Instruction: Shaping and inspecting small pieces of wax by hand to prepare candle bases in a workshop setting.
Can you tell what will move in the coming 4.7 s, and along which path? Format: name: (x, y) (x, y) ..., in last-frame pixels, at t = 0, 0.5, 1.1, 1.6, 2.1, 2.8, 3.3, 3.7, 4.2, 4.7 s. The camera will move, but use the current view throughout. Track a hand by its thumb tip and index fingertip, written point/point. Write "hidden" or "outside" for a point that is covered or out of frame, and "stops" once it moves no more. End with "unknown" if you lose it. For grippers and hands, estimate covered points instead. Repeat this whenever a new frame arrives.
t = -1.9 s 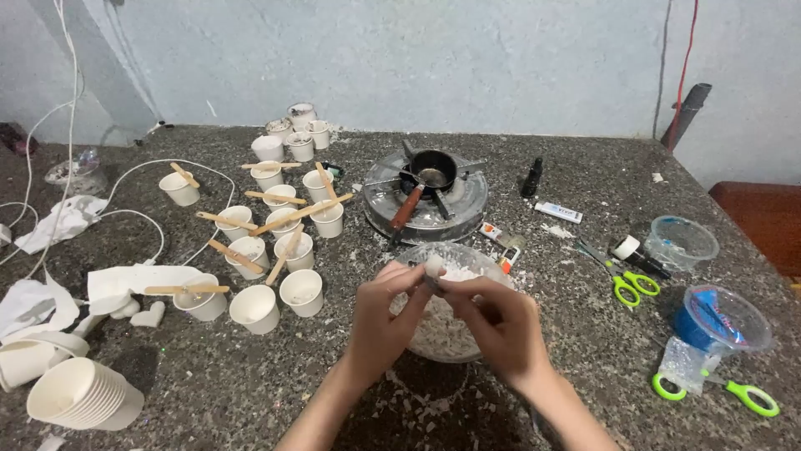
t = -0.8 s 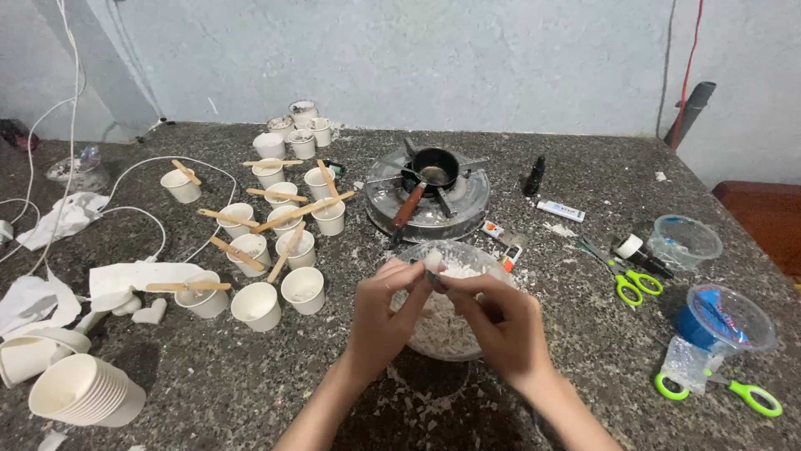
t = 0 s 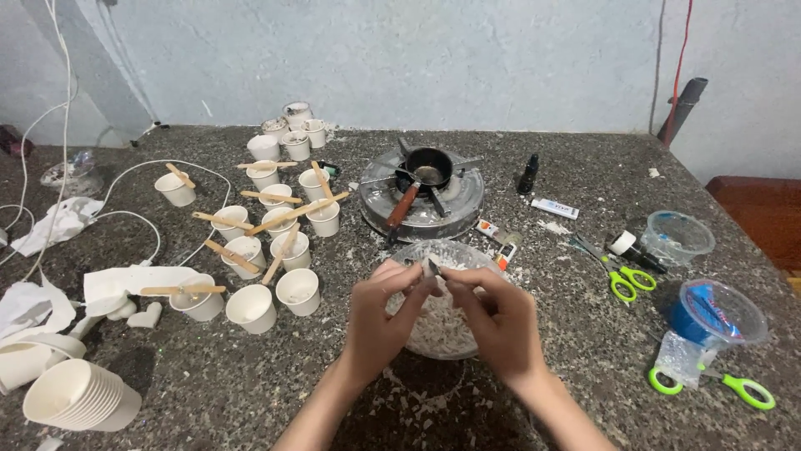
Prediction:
small white wax piece: (427, 267) (427, 263) (426, 262) (424, 260) (444, 284) (433, 268) (434, 268) (437, 274) (436, 274) (433, 267)
small metal blade: (436, 269) (446, 262) (433, 272) (429, 279) (471, 253) (454, 259) (460, 254) (459, 255) (464, 261) (434, 280)
left hand: (435, 283)/(443, 284) (429, 283)/(439, 280) (431, 282)/(440, 289) (428, 277)/(438, 269) (447, 294)/(456, 295) (434, 289)/(436, 269) (436, 288)/(440, 267) (437, 292)/(439, 273) (435, 290)/(439, 283) (433, 284)/(439, 271)
right hand: (455, 290)/(444, 276) (462, 284)/(453, 272) (451, 294)/(440, 280) (447, 302)/(438, 289) (479, 274)/(471, 251) (470, 284)/(456, 268) (474, 277)/(464, 260) (473, 283)/(463, 263) (475, 285)/(464, 266) (456, 296)/(443, 288)

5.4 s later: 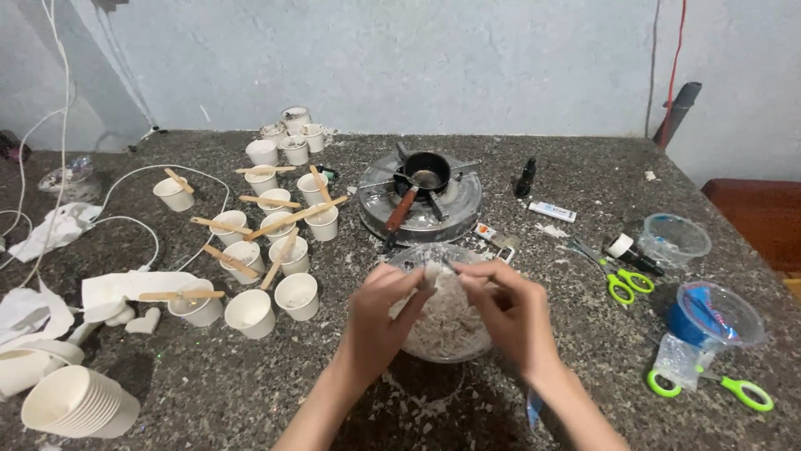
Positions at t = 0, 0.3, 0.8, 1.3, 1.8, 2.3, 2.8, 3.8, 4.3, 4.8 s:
small white wax piece: (431, 272) (418, 272) (418, 270) (413, 272) (415, 273) (421, 276) (432, 287) (423, 288) (423, 286) (410, 266)
small metal blade: (452, 268) (431, 278) (471, 256) (467, 256) (437, 283) (434, 293) (436, 280) (427, 289) (434, 283) (437, 274)
left hand: (427, 290)/(428, 271) (430, 292)/(433, 281) (431, 282)/(418, 265) (435, 288)/(427, 261) (427, 286)/(419, 259) (420, 286)/(418, 269) (428, 297)/(427, 285) (425, 300)/(421, 285) (425, 297)/(420, 282) (417, 287)/(414, 257)
right hand: (467, 290)/(456, 274) (453, 298)/(436, 288) (484, 275)/(474, 264) (480, 275)/(472, 262) (453, 297)/(441, 285) (447, 306)/(434, 273) (451, 298)/(433, 282) (442, 304)/(429, 286) (444, 296)/(427, 281) (451, 296)/(440, 267)

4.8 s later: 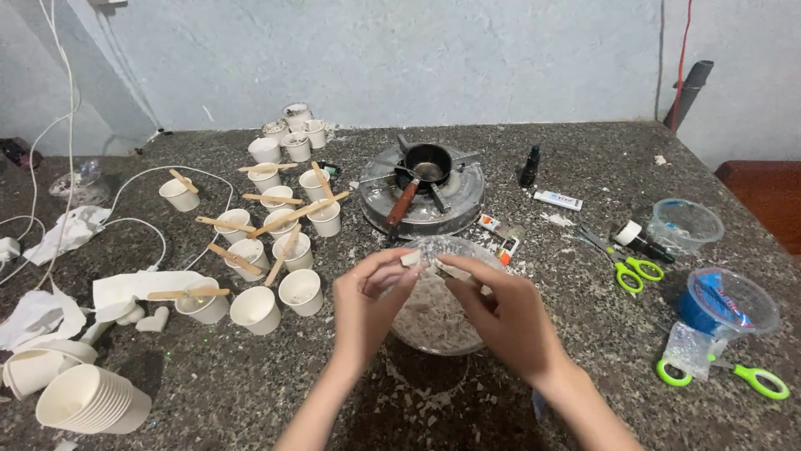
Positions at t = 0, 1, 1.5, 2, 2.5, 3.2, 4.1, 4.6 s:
small white wax piece: (411, 259) (421, 271) (423, 273) (425, 275) (426, 274) (430, 264) (431, 272) (433, 272)
small metal blade: (437, 267) (434, 276) (436, 270) (442, 273) (441, 270) (462, 264) (434, 287) (435, 287)
left hand: (418, 280)/(414, 250) (432, 284)/(433, 260) (434, 286)/(435, 262) (441, 282)/(436, 264) (441, 281)/(436, 262) (431, 276)/(424, 261) (421, 274)/(432, 252) (423, 276)/(435, 256)
right hand: (451, 288)/(440, 259) (443, 292)/(430, 258) (446, 292)/(431, 267) (450, 287)/(440, 261) (447, 286)/(438, 262) (472, 280)/(460, 263) (445, 300)/(436, 260) (443, 298)/(434, 259)

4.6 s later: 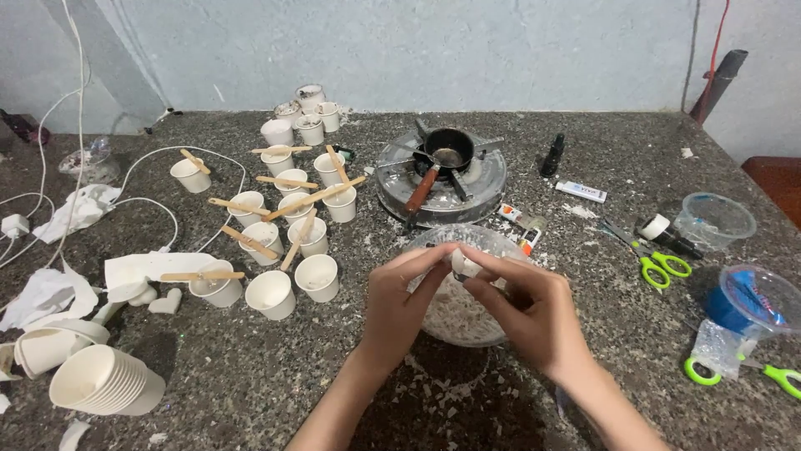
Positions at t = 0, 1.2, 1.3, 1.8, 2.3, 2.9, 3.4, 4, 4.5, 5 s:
small white wax piece: (459, 261) (455, 259) (456, 259) (457, 258) (457, 261) (458, 262) (460, 264) (464, 269) (442, 253) (453, 262)
small metal blade: (461, 277) (458, 275) (458, 274) (460, 273) (460, 273) (460, 274) (464, 273) (471, 268) (498, 262) (464, 268)
left hand: (448, 265)/(461, 244) (446, 259)/(454, 238) (445, 259)/(455, 238) (447, 263)/(457, 241) (450, 265)/(457, 242) (455, 265)/(463, 240) (449, 262)/(463, 244) (458, 270)/(472, 249) (440, 260)/(444, 233) (451, 265)/(462, 247)
right hand: (469, 288)/(460, 247) (468, 286)/(464, 278) (465, 284)/(463, 278) (470, 283)/(469, 234) (469, 283)/(457, 246) (464, 286)/(460, 249) (462, 285)/(460, 259) (468, 271)/(462, 257) (486, 264)/(476, 244) (470, 283)/(467, 278)

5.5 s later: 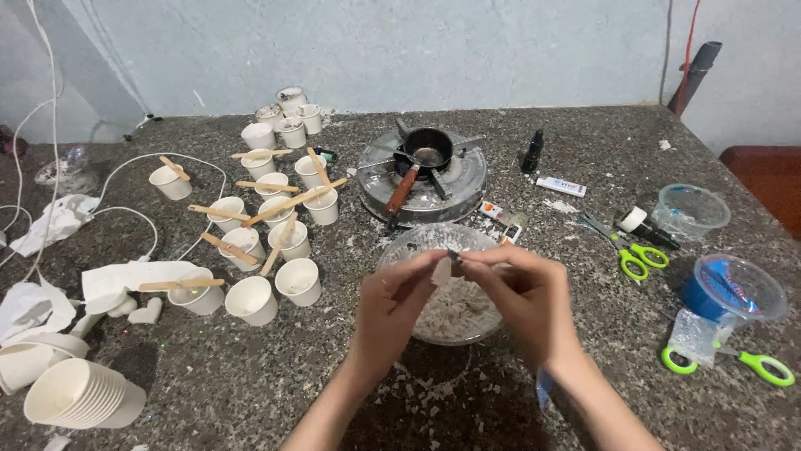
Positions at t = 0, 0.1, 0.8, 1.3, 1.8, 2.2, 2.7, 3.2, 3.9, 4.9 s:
small white wax piece: (442, 271) (437, 266) (430, 265) (433, 268) (429, 262) (437, 270) (428, 260) (432, 265) (429, 260) (438, 269)
small metal blade: (453, 258) (446, 264) (440, 275) (446, 265) (440, 272) (451, 264) (438, 273) (443, 268) (440, 273) (450, 263)
right hand: (465, 270)/(457, 260) (463, 278)/(452, 274) (455, 287)/(446, 284) (460, 277)/(450, 267) (453, 285)/(446, 279) (457, 265)/(454, 259) (449, 284)/(446, 280) (452, 275)/(445, 272) (453, 282)/(445, 277) (466, 273)/(455, 269)

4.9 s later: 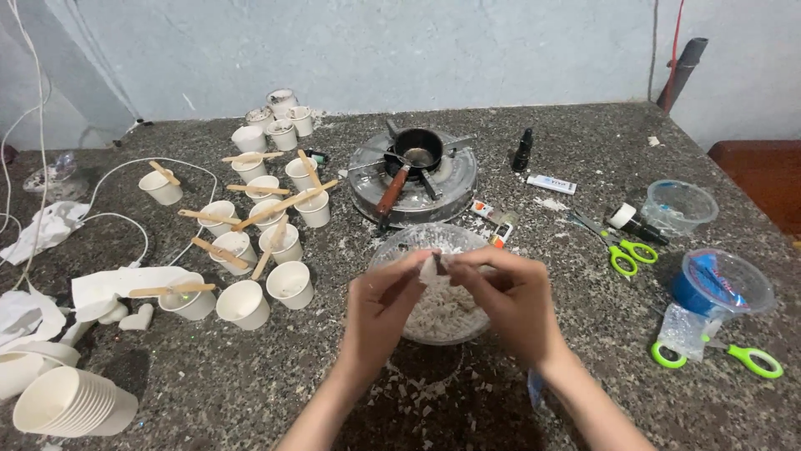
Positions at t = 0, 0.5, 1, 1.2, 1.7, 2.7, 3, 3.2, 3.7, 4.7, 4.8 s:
small metal blade: (439, 263) (428, 275) (431, 270) (432, 269) (432, 268) (439, 262) (428, 276) stops
left hand: (425, 278)/(435, 254) (419, 267)/(430, 244) (419, 272)/(429, 245) (419, 274)/(429, 245) (418, 273)/(430, 245) (421, 279)/(429, 248) (413, 264)/(424, 241) stops
right hand: (456, 273)/(444, 269) (442, 284)/(434, 285) (443, 281)/(436, 277) (444, 278)/(437, 273) (442, 279)/(434, 272) (451, 272)/(442, 270) (437, 283)/(432, 283) stops

